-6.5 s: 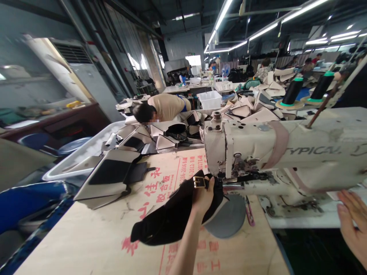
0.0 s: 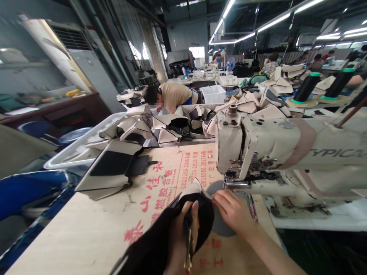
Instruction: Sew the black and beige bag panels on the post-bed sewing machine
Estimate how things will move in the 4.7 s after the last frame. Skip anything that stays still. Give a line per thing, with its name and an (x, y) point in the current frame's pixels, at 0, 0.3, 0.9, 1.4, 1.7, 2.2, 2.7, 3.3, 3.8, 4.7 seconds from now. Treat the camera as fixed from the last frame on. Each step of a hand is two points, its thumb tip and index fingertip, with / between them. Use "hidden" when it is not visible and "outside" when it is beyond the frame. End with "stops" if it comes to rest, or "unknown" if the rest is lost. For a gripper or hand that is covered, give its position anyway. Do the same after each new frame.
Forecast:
black and beige bag piece with buckle: (161, 238) (151, 234) (152, 236) (152, 241) (146, 241) (148, 225) (145, 210) (149, 212) stops
pink thread snips: (253, 209) (253, 209) (260, 215) (212, 207) (225, 203) (245, 196) hidden hidden (258, 171) (238, 179)
left hand: (197, 205)/(196, 222) (195, 205)/(197, 221) (195, 200)/(199, 216) (197, 202)/(199, 217) (178, 197)/(181, 203) (190, 210)/(191, 202) (171, 219)/(167, 205) (221, 226)/(225, 215) (249, 200)/(247, 187) (231, 195)/(233, 186)
right hand: (220, 205)/(215, 202) (259, 214)/(266, 207) (259, 215)/(260, 217) (215, 200)/(214, 215) (224, 212)/(231, 225) (241, 195)/(244, 196) (253, 185)/(245, 188) (264, 186)/(256, 190) (252, 178)/(259, 180) (240, 181)/(245, 186)

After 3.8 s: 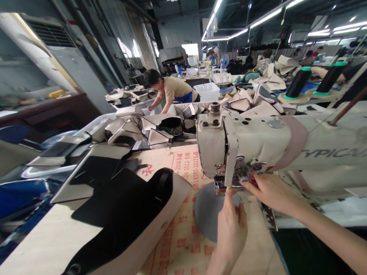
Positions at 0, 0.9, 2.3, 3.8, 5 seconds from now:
pink thread snips: (247, 180) (228, 187) (232, 190) (241, 243) outside
left hand: (241, 207)/(239, 192) (222, 203)/(224, 191) (223, 189)/(221, 189) unknown
right hand: (243, 183)/(251, 184) (231, 186)/(236, 191) (236, 188)/(236, 186) (241, 243)/(239, 237) outside/(254, 249)

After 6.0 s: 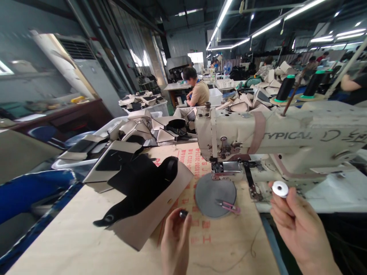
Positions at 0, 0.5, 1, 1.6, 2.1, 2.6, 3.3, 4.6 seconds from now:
silver bobbin: (280, 189) (235, 212) (237, 210) (230, 209) (232, 213) (233, 209) (223, 213) (224, 223)
metal bobbin case: (183, 215) (227, 217) (229, 212) (229, 211) (230, 213) (233, 210) (225, 213) (224, 224)
left hand: (193, 218)/(185, 210) (232, 223)/(228, 208) (232, 215)/(230, 206) (233, 218)/(232, 205) (226, 216)/(221, 203) (231, 216)/(229, 203) (220, 211)/(218, 205) (220, 231)/(226, 216)
right hand: (283, 191)/(268, 188) (236, 220)/(237, 216) (242, 211)/(236, 214) (236, 210)/(231, 207) (235, 216)/(235, 221) (237, 220)/(236, 219) (247, 197)/(240, 190) (246, 229)/(236, 201)

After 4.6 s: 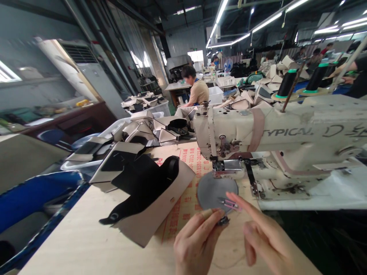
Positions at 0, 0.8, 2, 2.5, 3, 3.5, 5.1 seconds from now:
silver bobbin: (224, 221) (220, 230) hidden hidden hidden hidden hidden
metal bobbin case: (224, 222) (220, 230) (214, 195) (218, 175) (219, 172) (218, 168) hidden
left hand: (220, 229)/(225, 214) (222, 237)/(226, 225) (215, 202)/(210, 183) (219, 187)/(221, 185) (218, 184)/(220, 183) (218, 180)/(221, 171) (208, 171)/(209, 175)
right hand: (246, 227)/(236, 199) (240, 245)/(243, 257) (220, 196)/(217, 197) (221, 174)/(220, 175) (222, 172)/(221, 172) (221, 164)/(223, 166) (221, 169)/(216, 169)

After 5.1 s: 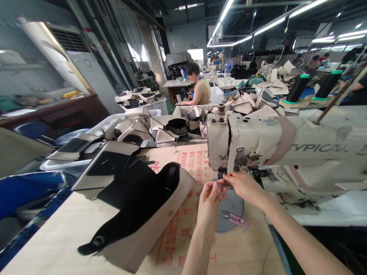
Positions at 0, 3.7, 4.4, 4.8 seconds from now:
pink thread snips: (236, 219) (236, 219) (236, 219) (234, 210)
left hand: (218, 183)/(218, 187) (213, 202)/(212, 208) (190, 207)/(190, 210) (190, 201)/(191, 205)

